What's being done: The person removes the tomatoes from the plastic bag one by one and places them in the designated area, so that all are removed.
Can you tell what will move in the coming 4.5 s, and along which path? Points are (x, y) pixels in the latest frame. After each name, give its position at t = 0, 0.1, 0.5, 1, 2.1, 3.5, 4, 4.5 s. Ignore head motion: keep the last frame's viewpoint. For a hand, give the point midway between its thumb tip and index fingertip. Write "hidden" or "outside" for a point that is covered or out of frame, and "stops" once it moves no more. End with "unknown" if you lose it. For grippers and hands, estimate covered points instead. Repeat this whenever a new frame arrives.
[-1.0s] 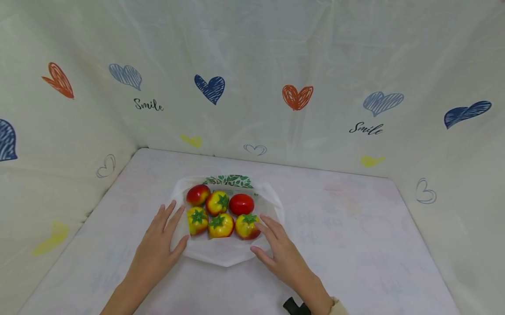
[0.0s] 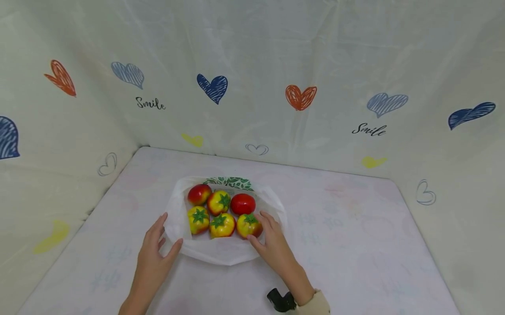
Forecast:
yellow-red tomato: (249, 226) (249, 226) (249, 226) (247, 226) (246, 225) (276, 219) (294, 216) (304, 217)
right hand: (248, 228) (248, 228) (246, 227) (243, 229) (243, 229) (274, 227) (292, 223) (303, 224)

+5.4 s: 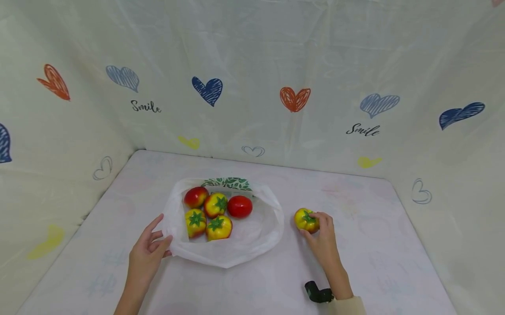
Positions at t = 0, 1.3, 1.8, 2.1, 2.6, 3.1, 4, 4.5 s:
right hand: (305, 226) (305, 225) (307, 225) (306, 226) (287, 232) (254, 241) (222, 243) (218, 235)

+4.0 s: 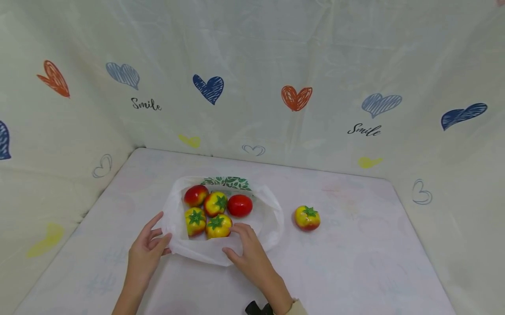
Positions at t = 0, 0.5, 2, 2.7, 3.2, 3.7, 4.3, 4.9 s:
yellow-red tomato: (219, 226) (219, 226) (217, 227) (218, 228) (222, 227) (235, 227) (261, 226) (283, 225)
right hand: (222, 242) (218, 234) (213, 228) (213, 228) (216, 228) (230, 228) (257, 227) (281, 226)

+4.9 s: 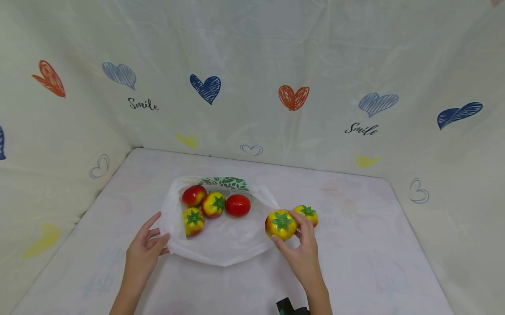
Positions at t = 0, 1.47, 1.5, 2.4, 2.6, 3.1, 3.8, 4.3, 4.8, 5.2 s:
yellow-red tomato: (281, 225) (326, 233) (326, 233) (334, 226) (333, 224) (328, 219) (326, 211) stops
right hand: (278, 226) (326, 233) (327, 233) (336, 226) (335, 225) (329, 218) (328, 210) (327, 213) (322, 214) (291, 224)

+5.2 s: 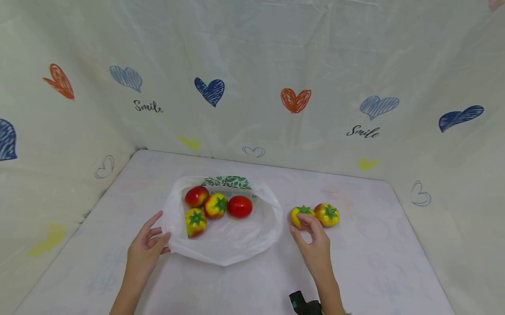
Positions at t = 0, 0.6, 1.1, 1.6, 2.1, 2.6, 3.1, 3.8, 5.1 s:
yellow-red tomato: (196, 222) (196, 222) (196, 222) (196, 222) (196, 222) (196, 222) (195, 221) (196, 223) (204, 234)
right hand: (292, 225) (250, 234) (232, 233) (195, 249) (192, 240) (190, 226) (186, 221) (185, 228) (197, 240)

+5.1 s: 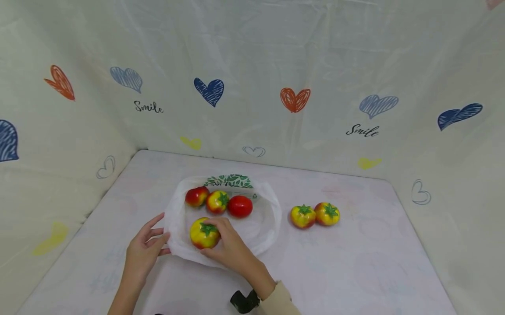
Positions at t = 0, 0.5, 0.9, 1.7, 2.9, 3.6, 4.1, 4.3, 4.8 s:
yellow-red tomato: (204, 234) (221, 230) (236, 229) (276, 225) (325, 230) (325, 238) stops
right hand: (197, 239) (215, 235) (232, 235) (272, 233) (322, 236) (322, 243) stops

